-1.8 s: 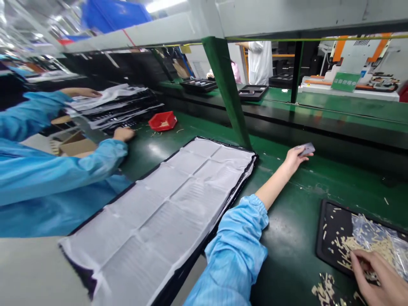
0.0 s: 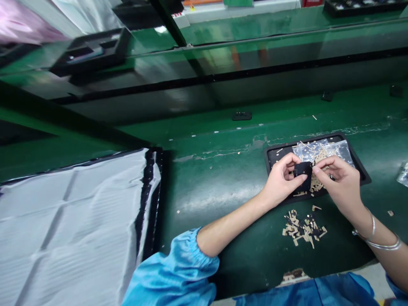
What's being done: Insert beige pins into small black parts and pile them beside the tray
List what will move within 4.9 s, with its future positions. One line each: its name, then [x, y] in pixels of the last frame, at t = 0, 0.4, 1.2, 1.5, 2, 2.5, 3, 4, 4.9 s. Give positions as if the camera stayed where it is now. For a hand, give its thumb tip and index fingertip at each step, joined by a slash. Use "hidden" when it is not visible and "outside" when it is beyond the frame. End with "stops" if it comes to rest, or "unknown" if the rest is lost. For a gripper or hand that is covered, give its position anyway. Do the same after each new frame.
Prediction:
small black plastic plate: [303, 175] [304, 177] [304, 177] [303, 176] [305, 176] [307, 180] [309, 168] [307, 154] [343, 104]
small black plastic plate: [242, 116] [242, 116] [242, 116] [242, 116] [242, 116] [242, 116] [242, 116] [242, 116] [292, 110]
left hand: [313, 177]/[300, 169] [315, 176]/[301, 170] [315, 177]/[302, 171] [316, 177]/[301, 171] [315, 178]/[300, 168] [315, 184]/[303, 168] [318, 181]/[309, 159] [300, 156]/[300, 162] [288, 114]/[288, 113]
right hand: [314, 170]/[316, 172] [314, 168]/[316, 171] [313, 168]/[316, 170] [313, 167]/[316, 168] [314, 166]/[317, 166] [316, 173]/[319, 172] [315, 171]/[320, 170] [316, 164]/[315, 174] [300, 184]/[301, 193]

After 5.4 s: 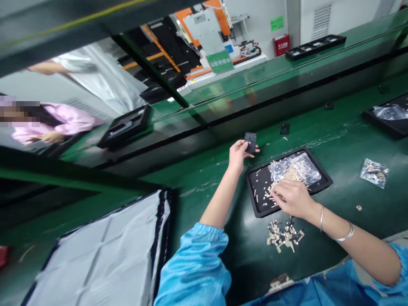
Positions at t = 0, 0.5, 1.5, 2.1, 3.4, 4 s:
small black plastic plate: [251, 142] [264, 192] hidden [265, 221] stops
small beige and black pin: hidden hidden [295, 200] [278, 187] [277, 180] [280, 177]
left hand: [249, 142]/[250, 145] [265, 187]/[268, 182] [289, 216]/[292, 217] [277, 189]/[276, 195] [271, 184]/[274, 188] [271, 185]/[272, 190]
right hand: [273, 192]/[276, 198] [290, 202]/[293, 209] [298, 205]/[298, 206] [282, 190]/[284, 190] [283, 179]/[278, 179] [284, 178]/[280, 179]

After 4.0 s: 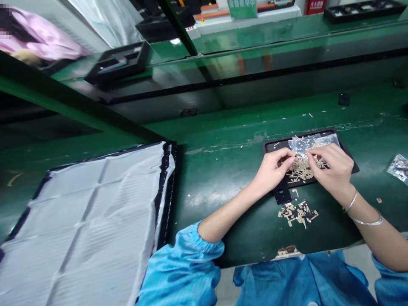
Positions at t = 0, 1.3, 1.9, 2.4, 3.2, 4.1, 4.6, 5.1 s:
small black plastic plate: [282, 193] [294, 168] [301, 158] [292, 157] [296, 165] stops
small beige and black pin: [306, 153] [311, 157] [314, 154] [328, 155] [306, 157] [305, 155] [305, 155] hidden
left hand: [296, 159]/[295, 165] [290, 156]/[280, 158] [304, 161]/[300, 156] [297, 160]/[289, 147] [304, 165]/[293, 163] [303, 166]/[295, 162] stops
right hand: [311, 155]/[305, 156] [312, 156]/[315, 157] [314, 160]/[316, 163] [326, 158]/[328, 160] [305, 157]/[310, 159] stops

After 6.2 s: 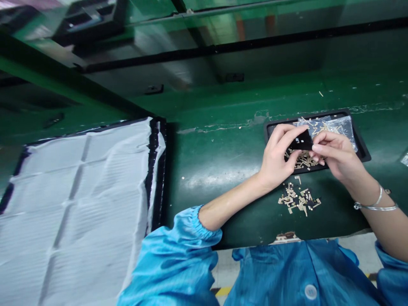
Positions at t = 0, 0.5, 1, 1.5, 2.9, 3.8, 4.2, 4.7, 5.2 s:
small black plastic plate: [302, 140] [292, 107] [332, 76] stops
small black plastic plate: [234, 77] [234, 77] [234, 77] [234, 77] [234, 77] [234, 77] [234, 77] [234, 77] [272, 62]
left hand: [305, 148]/[310, 130] [296, 105]/[292, 116] [281, 80]/[279, 69] [319, 144]/[312, 150] [312, 134]/[310, 141] [313, 133]/[304, 143] [315, 140]/[303, 146] [284, 88]/[286, 85] [280, 77]/[277, 68]
right hand: [310, 148]/[315, 149] [316, 147]/[314, 149] [318, 152]/[316, 158] [315, 147]/[314, 147] [325, 135]/[319, 133] [323, 137]/[317, 135] [317, 143]/[313, 145] [325, 138]/[324, 140] [315, 141]/[311, 143]

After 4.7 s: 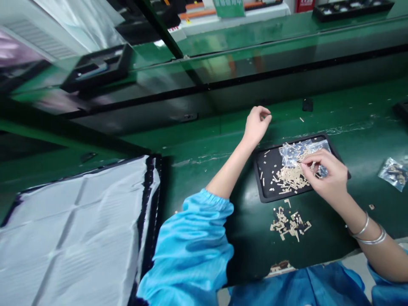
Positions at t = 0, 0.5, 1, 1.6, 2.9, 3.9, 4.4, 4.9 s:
small black plastic plate: [261, 102] [267, 100] [271, 99] [289, 162] [287, 166] [286, 165] [287, 170] [291, 165]
left hand: [269, 118]/[270, 116] [266, 106]/[263, 99] [271, 99]/[268, 100] [287, 153]/[281, 156] [298, 172]/[289, 167] [297, 171]/[290, 166] [301, 173]/[292, 164] [306, 176]/[293, 153]
right hand: [305, 165]/[303, 167] [298, 167]/[294, 169] [297, 165]/[293, 170] [306, 162]/[307, 164] [300, 164]/[301, 164] [300, 161]/[301, 163] [297, 162]/[302, 161] [298, 165]/[304, 166]

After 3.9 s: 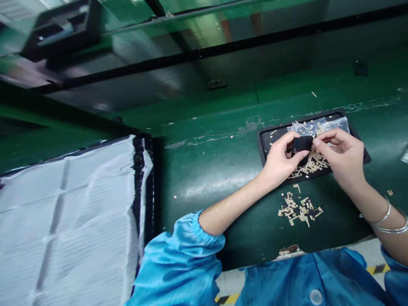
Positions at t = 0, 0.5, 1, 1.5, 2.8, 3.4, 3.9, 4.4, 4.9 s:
small black plastic plate: [302, 145] [304, 151] [310, 145] [303, 142] [288, 79] stops
left hand: [311, 153]/[302, 147] [317, 155]/[304, 145] [322, 159]/[308, 132] [308, 154]/[310, 131] [272, 123]/[275, 116] [287, 142]/[296, 136] [301, 143]/[304, 147] [304, 150]/[303, 152] [298, 153]/[302, 157]
right hand: [314, 142]/[316, 144] [313, 141]/[318, 142] [314, 145]/[320, 147] [311, 150]/[316, 151] [304, 184]/[305, 191] [311, 186]/[310, 190] [313, 170]/[313, 169] [307, 149]/[305, 147] [304, 153]/[301, 153]

